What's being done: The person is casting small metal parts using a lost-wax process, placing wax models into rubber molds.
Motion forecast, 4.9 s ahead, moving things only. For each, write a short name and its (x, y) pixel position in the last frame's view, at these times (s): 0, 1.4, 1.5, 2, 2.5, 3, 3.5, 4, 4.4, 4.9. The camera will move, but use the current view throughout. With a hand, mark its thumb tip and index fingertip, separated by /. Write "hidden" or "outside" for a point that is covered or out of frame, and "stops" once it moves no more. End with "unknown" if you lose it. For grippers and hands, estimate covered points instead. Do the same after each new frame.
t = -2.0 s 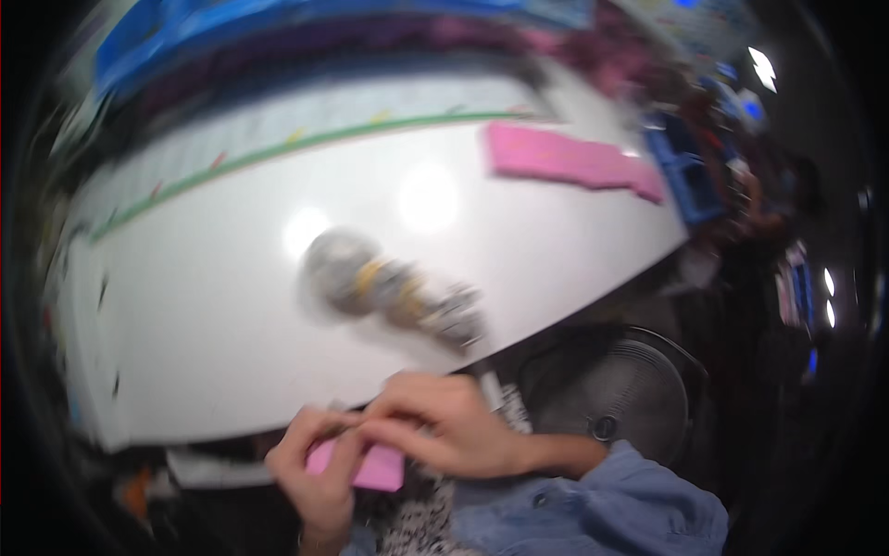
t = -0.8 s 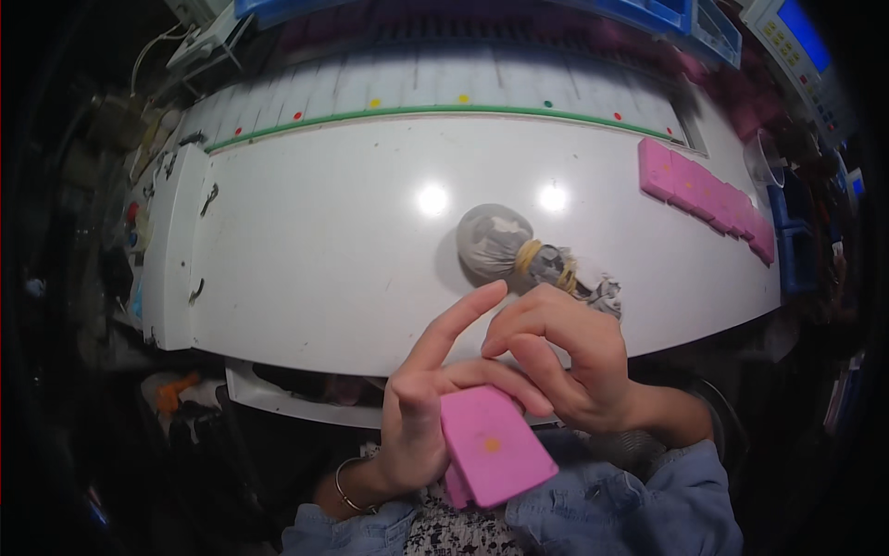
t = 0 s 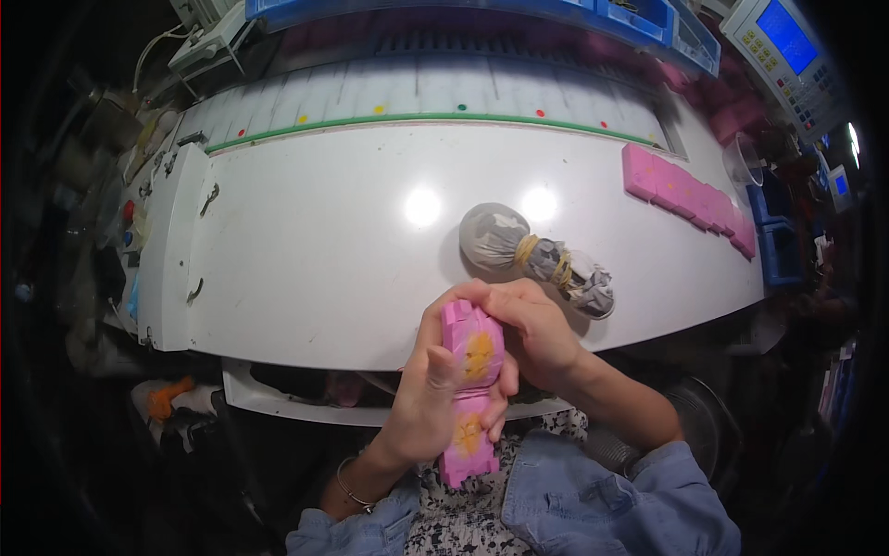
grey cloth powder pouch: (528, 254) (503, 298) (475, 322) (470, 330) (474, 367) (474, 357) (534, 300) stops
pink rubber mold with yellow cavity: (471, 389) (444, 349) (455, 376) (451, 388) (451, 310) (446, 309) (488, 325) (522, 319) (403, 286) (399, 277)
left hand: (427, 337)/(484, 291) (396, 288)/(443, 268) (403, 286)/(449, 266) (402, 289)/(448, 272) (409, 311)/(411, 249) (405, 299)/(421, 252) (406, 282)/(465, 257) (526, 316)/(525, 264) (363, 254)/(417, 244) (359, 252)/(414, 247)
right hand: (483, 283)/(450, 321) (530, 362)/(507, 295) (521, 372)/(482, 326) (507, 371)/(475, 334) (529, 411)/(478, 359) (539, 396)/(476, 348) (500, 347)/(507, 268) (532, 329)/(538, 286) (770, 117)/(780, 108) (781, 112)/(792, 104)

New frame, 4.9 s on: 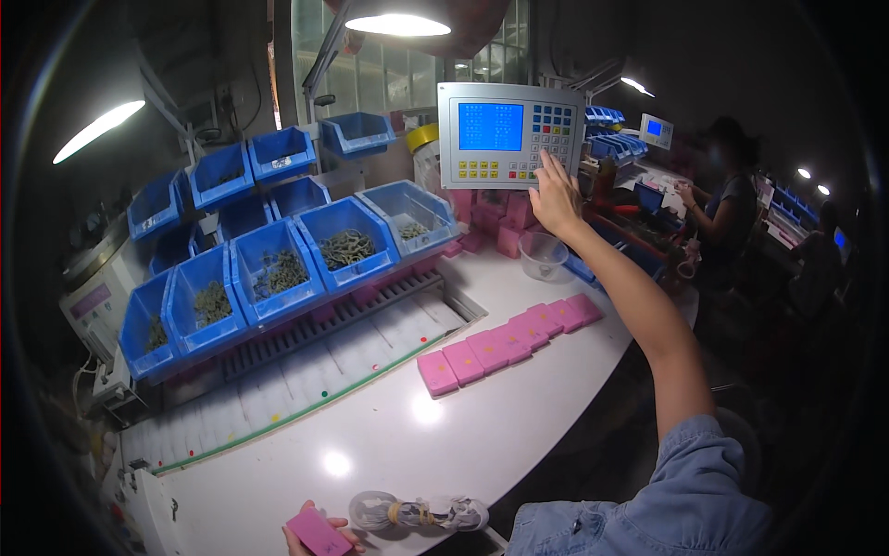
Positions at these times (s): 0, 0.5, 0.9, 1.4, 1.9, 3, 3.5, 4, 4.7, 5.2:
pink rubber mold with yellow cavity: (318, 532) (321, 533) (328, 532) (182, 463) (145, 417) hidden hidden hidden hidden hidden
pink rubber mold with blue cavity: (585, 309) (585, 309) (585, 309) (585, 309) (585, 309) (504, 344) (393, 390) stops
row of seven pink rubber molds: (500, 346) (500, 346) (500, 346) (500, 346) (500, 346) (407, 393) (313, 420) stops
left hand: (283, 527)/(317, 511) (288, 528)/(321, 512) (290, 526)/(331, 517) (182, 465)/(189, 462) (145, 413)/(139, 426) unknown
right hand: (531, 191)/(536, 172) (536, 177)/(537, 163) (544, 174)/(537, 168) unknown

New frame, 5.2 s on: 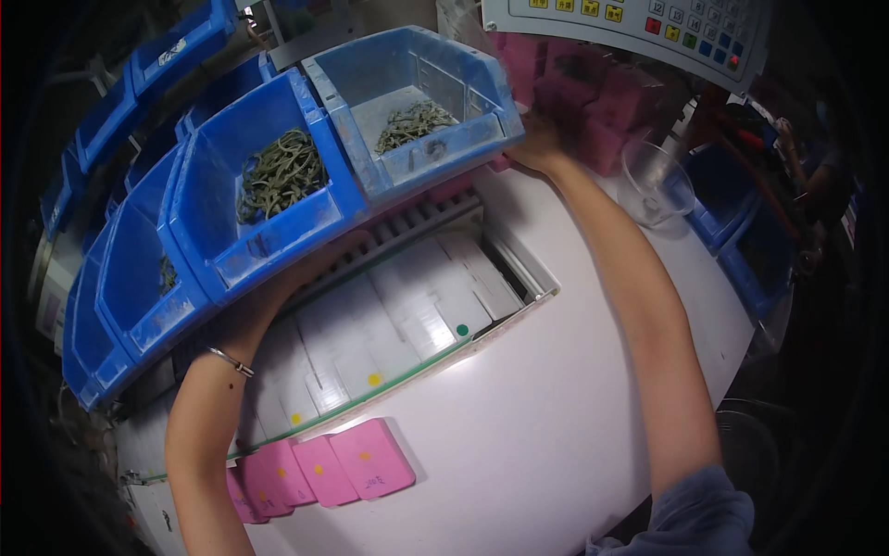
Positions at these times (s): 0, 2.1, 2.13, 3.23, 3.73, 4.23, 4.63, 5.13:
row of five pink rubber molds: (451, 186) (525, 413) (538, 424) (552, 465) (549, 477) stops
small group of pink rubber molds: hidden (516, 182) (516, 182) (495, 173) (522, 170) (523, 167) (521, 170) (499, 185)
left hand: (369, 240)/(344, 198) (529, 446)/(490, 372) (552, 463)/(513, 393) (553, 508)/(545, 445) (546, 415)/(523, 348) (537, 198)/(488, 160) (537, 192)/(492, 158) (493, 229)/(454, 189)
right hand: (486, 141)/(488, 119) (571, 426)/(557, 347) (589, 443)/(578, 367) (467, 190)/(499, 144) (559, 166)/(548, 134) (556, 169)/(522, 138) (566, 177)/(504, 129) (566, 186)/(510, 146)

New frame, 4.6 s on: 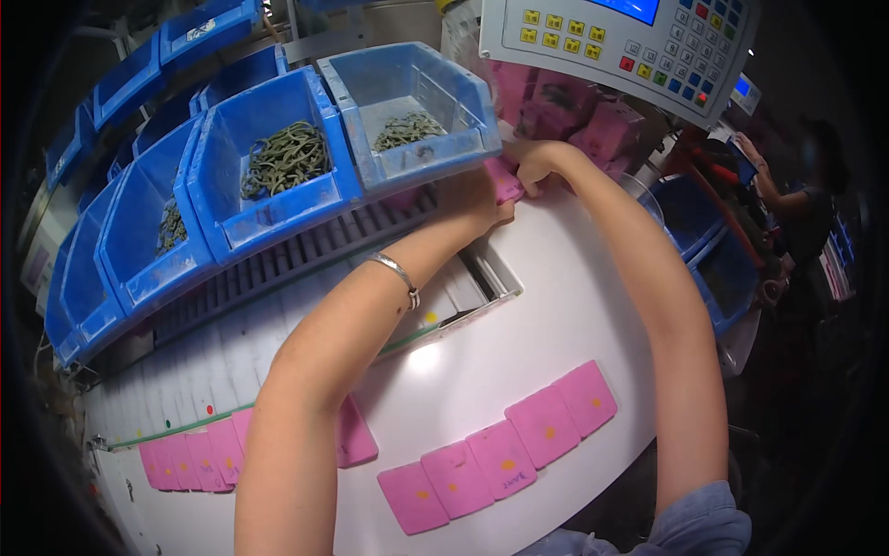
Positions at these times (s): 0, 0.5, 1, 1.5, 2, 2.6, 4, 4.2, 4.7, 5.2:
pink rubber mold with blue cavity: (356, 435) (356, 435) (356, 435) (356, 435) (356, 435) (340, 434) outside outside outside outside
small group of pink rubber molds: (500, 182) (479, 193) (483, 212) (651, 347) (636, 352) (644, 345) stops
left hand: (512, 204)/(475, 168) (469, 233)/(437, 193) (482, 239)/(452, 205) (644, 376)/(628, 326) (642, 381)/(631, 327) outside/(355, 545) outside (218, 548)/(277, 544) outside outside
right hand: (542, 193)/(490, 144) (540, 201)/(493, 161) (513, 219)/(473, 181) (657, 352)/(637, 308) (637, 357)/(625, 309) (375, 433)/(327, 378) outside outside outside (301, 555)/(288, 541)

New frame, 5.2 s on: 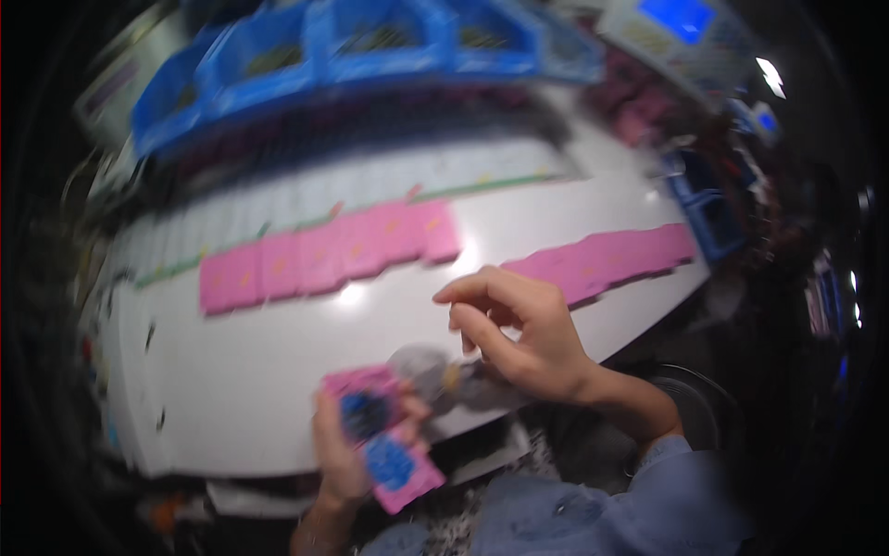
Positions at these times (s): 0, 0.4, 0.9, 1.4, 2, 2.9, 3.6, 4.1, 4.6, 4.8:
pink rubber mold with blue cavity: (378, 435) (346, 413) (348, 416) (358, 420) (377, 438) (388, 448) (391, 445) (390, 493) (381, 477) (373, 478)
olive branch-shaped wax model: (365, 411) (328, 399) (330, 397) (339, 398) (368, 409) (386, 415) (399, 413) (410, 430) (404, 433) (420, 434)
left hand: (310, 387)/(405, 386) (280, 383)/(335, 360) (271, 386)/(344, 368) (281, 383)/(360, 372) (309, 380)/(397, 380) (331, 378)/(416, 396) (336, 376)/(419, 394) (436, 478)/(409, 449) (393, 445)/(387, 432) (382, 454)/(371, 441)
right hand: (460, 312)/(445, 301) (696, 98)/(694, 86) (685, 93)/(675, 72) (648, 100)/(641, 84) (384, 385)/(367, 368) (396, 420)/(397, 409) (404, 433)/(404, 419) (437, 439)/(421, 419) (442, 441)/(426, 433) (455, 436)/(454, 402)

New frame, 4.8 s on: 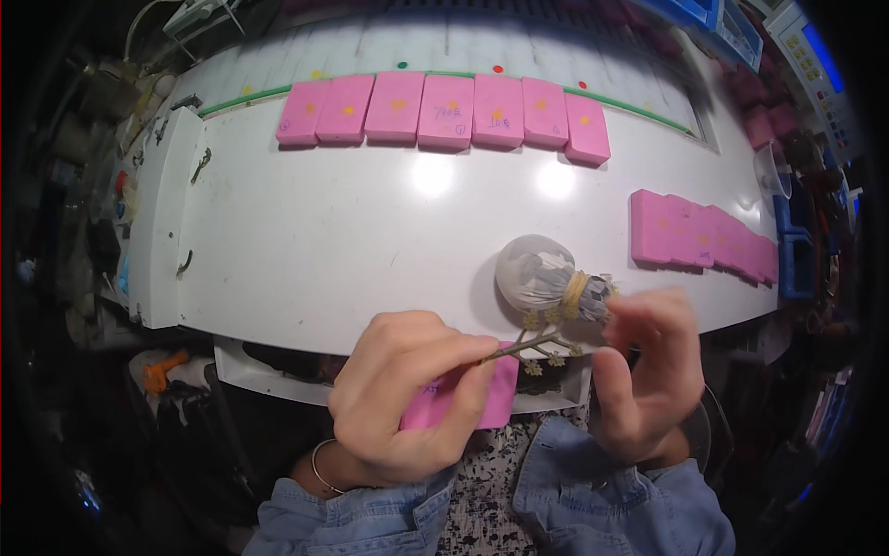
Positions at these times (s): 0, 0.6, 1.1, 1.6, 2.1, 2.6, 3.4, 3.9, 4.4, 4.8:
grey cloth powder pouch: (558, 285) (558, 285) (558, 285) (558, 285) (558, 285) (558, 285) (508, 259) (495, 286) (494, 284) (521, 274)
pink rubber mold with blue cavity: (465, 389) (484, 388) (480, 414) (420, 414) (435, 412) (479, 363) (455, 320) (481, 328) (486, 335) (488, 326)
olive branch-shaped wax model: (539, 345) (559, 351) (557, 363) (723, 242) hidden hidden hidden hidden hidden hidden
left hand: (473, 358)/(477, 336) (497, 372)/(501, 358) (503, 381)/(489, 373) (434, 382)/(427, 389) (446, 371)/(446, 367) (419, 287)/(495, 293) (393, 235)/(488, 276) (409, 217)/(502, 246) (417, 234)/(507, 272) (446, 247)/(518, 285)
right hand: (573, 359)/(600, 314) (540, 370)/(539, 352) (539, 378)/(541, 360) (721, 246)/(715, 243) (803, 243)/(799, 236) (527, 378)/(491, 333) (549, 304)/(540, 240) (535, 325)/(521, 285) (548, 325)/(526, 275) (567, 321)/(554, 254)

